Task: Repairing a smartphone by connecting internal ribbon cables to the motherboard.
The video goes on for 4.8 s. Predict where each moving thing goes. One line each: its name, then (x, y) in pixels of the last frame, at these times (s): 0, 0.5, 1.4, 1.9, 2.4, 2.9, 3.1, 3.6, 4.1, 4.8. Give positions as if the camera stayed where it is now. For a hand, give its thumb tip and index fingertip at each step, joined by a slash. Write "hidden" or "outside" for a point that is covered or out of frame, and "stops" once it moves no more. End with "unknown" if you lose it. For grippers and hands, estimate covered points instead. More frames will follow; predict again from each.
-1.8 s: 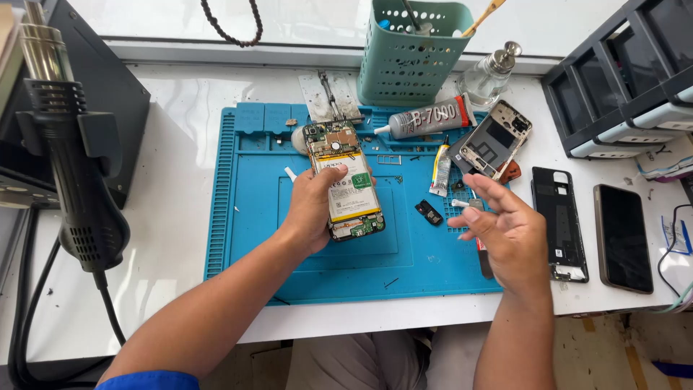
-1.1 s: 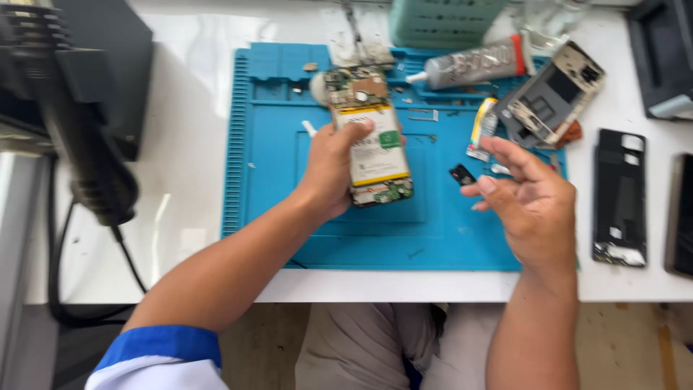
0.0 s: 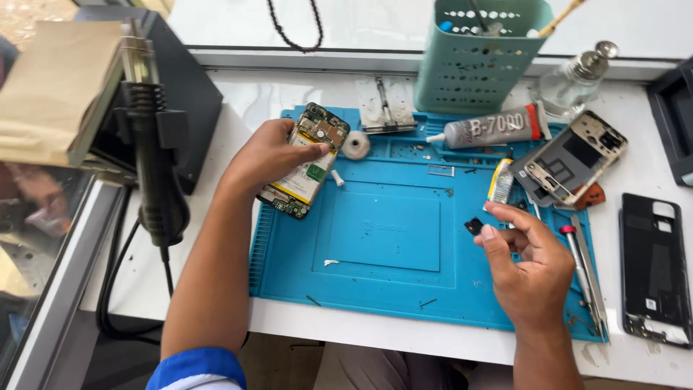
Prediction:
left hand: (329, 157)/(314, 153) (330, 154)/(277, 140) (334, 151)/(293, 143) (333, 146)/(292, 146) (338, 146)/(299, 140) (338, 147)/(299, 136) (338, 147)/(299, 137) (340, 148)/(299, 138) (340, 150)/(296, 135) (337, 145)/(291, 137)
right hand: (489, 227)/(491, 209) (487, 225)/(490, 209) (504, 226)/(504, 219) (513, 214)/(513, 210) outside (470, 268)/(471, 267) (469, 264)/(469, 263) (478, 263)/(474, 263) stops

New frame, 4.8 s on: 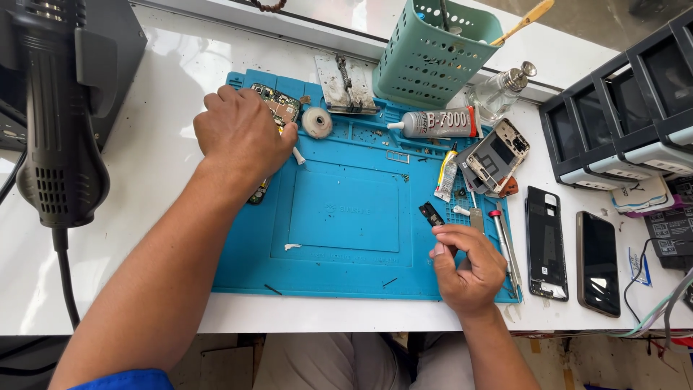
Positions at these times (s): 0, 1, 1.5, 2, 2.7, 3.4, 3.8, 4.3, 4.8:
opened smartphone with exposed battery and motherboard: (261, 142) (267, 146) (274, 144) (316, 137) (349, 179) (378, 232) (376, 232) (376, 225) (375, 225)
left hand: (298, 120)/(242, 105) (300, 126)/(241, 95) (289, 118)/(260, 98) (330, 109)/(322, 79) (365, 148)/(368, 132) (399, 211)/(408, 194) (399, 201)/(392, 191) (392, 191)/(383, 181) (392, 198)/(393, 185)
right hand: (441, 239)/(437, 239) (446, 238)/(440, 238) (447, 237)/(441, 236) (446, 239)/(440, 238) (442, 239)/(435, 236) (439, 237)/(434, 236) (441, 241)/(440, 229) (393, 252)/(411, 209) (387, 252)/(405, 210)

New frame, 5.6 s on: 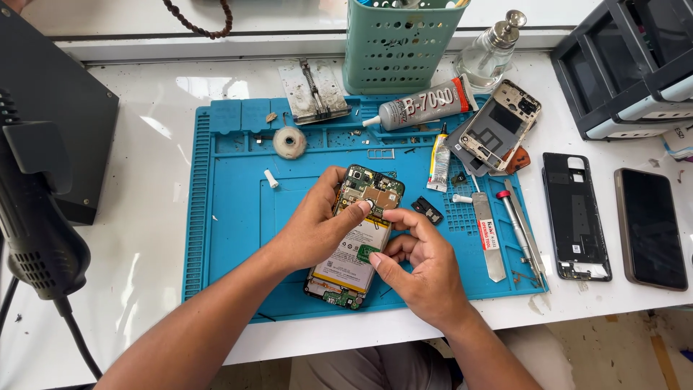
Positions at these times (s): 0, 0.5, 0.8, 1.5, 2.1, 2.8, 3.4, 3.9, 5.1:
left hand: (368, 200)/(363, 190) (368, 201)/(365, 189) (382, 214)/(367, 192) (385, 214)/(371, 193) (382, 216)/(372, 194) (379, 219)/(367, 197) (376, 227)/(369, 204) (379, 226)/(372, 202) (388, 233)/(373, 199)

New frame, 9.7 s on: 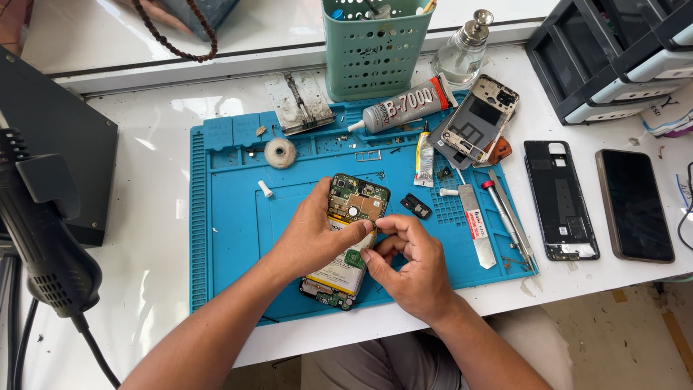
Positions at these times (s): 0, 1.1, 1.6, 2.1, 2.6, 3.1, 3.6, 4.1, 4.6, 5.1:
opened smartphone with exposed battery and motherboard: (345, 242) (343, 237) (343, 236) (345, 240) (350, 239) (362, 229) (361, 231) (362, 233) stops
left hand: (369, 223)/(358, 198) (370, 222)/(356, 194) (371, 221)/(356, 193) (371, 225)/(356, 197) (345, 236)/(363, 200) (360, 245)/(377, 218) (367, 244)/(392, 221) (362, 250)/(387, 216) (363, 251)/(385, 220) (365, 255)/(387, 225)
right hand: (365, 254)/(377, 226) (363, 248)/(373, 219) (363, 247)/(371, 224) (364, 250)/(374, 229) (372, 250)/(387, 223) (382, 243)/(403, 216) (424, 223)/(455, 196) (419, 229)/(437, 190) (418, 236)/(427, 197) (414, 236)/(427, 194)

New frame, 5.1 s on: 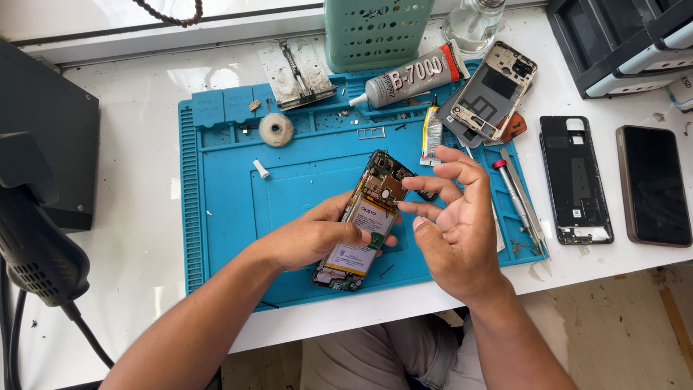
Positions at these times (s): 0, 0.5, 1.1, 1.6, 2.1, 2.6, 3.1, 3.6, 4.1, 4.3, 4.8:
left hand: (367, 240)/(390, 207) (368, 240)/(392, 206) (372, 241)/(397, 206) (372, 240)/(396, 204) (373, 236)/(394, 203) (376, 235)/(395, 206) (374, 223)/(394, 210) (375, 221)/(389, 216) (367, 236)/(379, 220) (367, 236)/(384, 215) (368, 240)/(385, 219)
right hand: (420, 220)/(436, 175) (418, 221)/(435, 175) (417, 220)/(435, 178) (415, 218)/(433, 178) (416, 215)/(435, 176) (420, 215)/(432, 176) (420, 217)/(424, 189) (417, 223)/(418, 197) (407, 233)/(413, 199) (405, 238)/(411, 201) (391, 253)/(392, 217)

